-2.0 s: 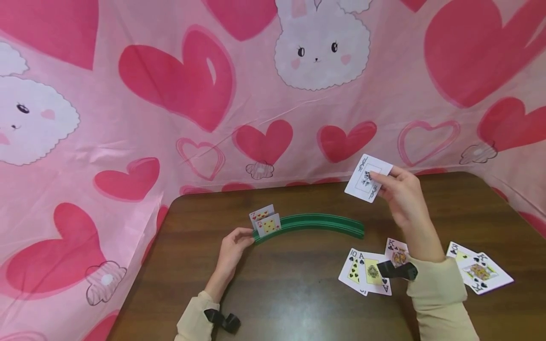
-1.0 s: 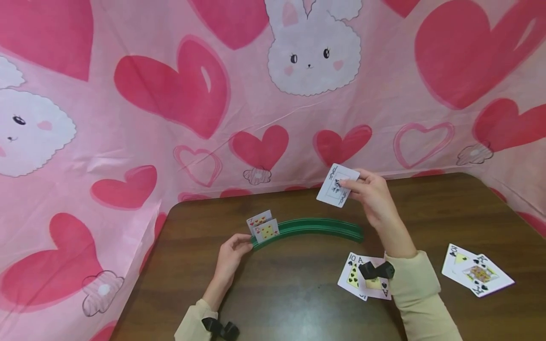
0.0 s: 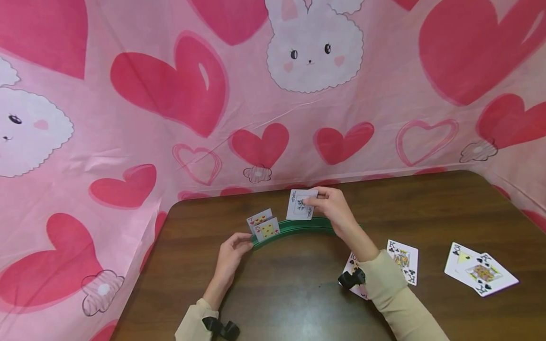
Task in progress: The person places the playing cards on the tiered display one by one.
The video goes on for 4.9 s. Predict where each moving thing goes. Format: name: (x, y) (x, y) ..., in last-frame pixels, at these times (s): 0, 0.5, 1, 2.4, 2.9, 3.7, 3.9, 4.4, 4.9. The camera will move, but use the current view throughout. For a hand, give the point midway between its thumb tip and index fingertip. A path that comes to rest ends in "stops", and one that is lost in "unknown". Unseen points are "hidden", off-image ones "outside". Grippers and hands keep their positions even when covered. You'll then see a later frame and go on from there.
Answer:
joker playing card: (301, 205) (296, 207) (293, 209) (289, 212) stops
right hand: (305, 197) (300, 201) (296, 204) (291, 208) stops

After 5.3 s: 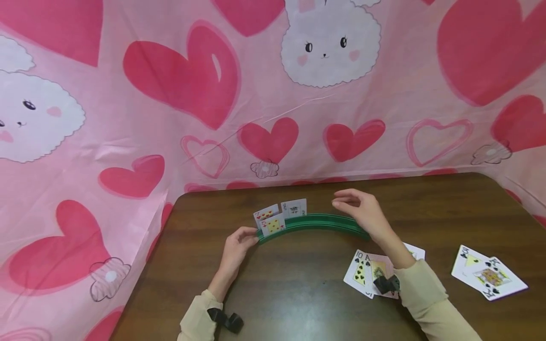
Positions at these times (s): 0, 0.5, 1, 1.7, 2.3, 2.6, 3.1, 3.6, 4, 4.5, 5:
ace of spades card: (381, 275) (381, 275) (377, 276) (378, 263) (389, 238) (397, 227) (397, 224) (391, 224) (391, 223) (394, 218) (386, 213)
right hand: (336, 201) (371, 234) (374, 267) (375, 255) (395, 226) (400, 217) (403, 214) (399, 210) (399, 213) (401, 210) (391, 204)

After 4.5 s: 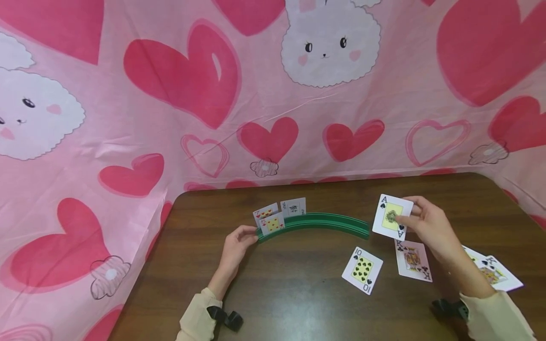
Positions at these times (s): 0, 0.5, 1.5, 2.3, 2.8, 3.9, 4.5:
ace of spades card: (392, 217) (384, 211) (381, 204) (362, 192) (354, 192) (318, 209) (308, 216)
right hand: (399, 209) (390, 203) (388, 195) (368, 181) (359, 182) (324, 206) (315, 213)

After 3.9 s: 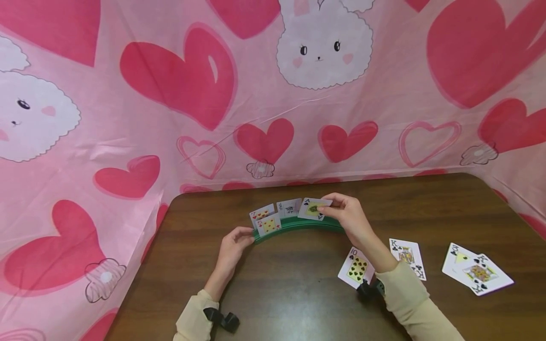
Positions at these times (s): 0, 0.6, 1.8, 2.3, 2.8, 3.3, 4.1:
ace of spades card: (314, 209) (305, 216) (301, 219) (299, 218) stops
right hand: (320, 206) (311, 214) (306, 218) (305, 217) (303, 219) (305, 216) (332, 200)

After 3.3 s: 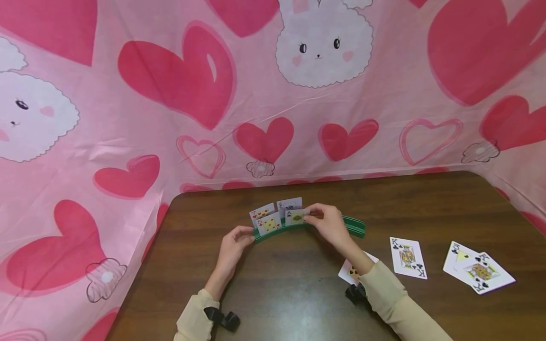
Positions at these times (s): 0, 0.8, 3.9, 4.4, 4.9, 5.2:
king of spades card: (483, 272) (483, 272) (462, 219) (463, 216) (463, 211) (466, 211)
right hand: (306, 215) (332, 199) (467, 221) (475, 202) (471, 198) (471, 195)

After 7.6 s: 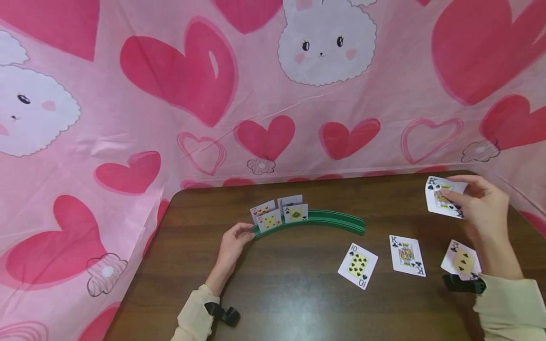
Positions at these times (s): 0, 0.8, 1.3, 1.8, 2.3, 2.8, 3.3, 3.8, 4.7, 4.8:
king of spades card: (446, 197) (403, 182) (383, 184) (368, 189) (360, 191) (348, 196) (334, 201) (326, 202) stops
right hand: (450, 181) (408, 169) (389, 175) (372, 182) (364, 187) (353, 192) (342, 197) (336, 200) stops

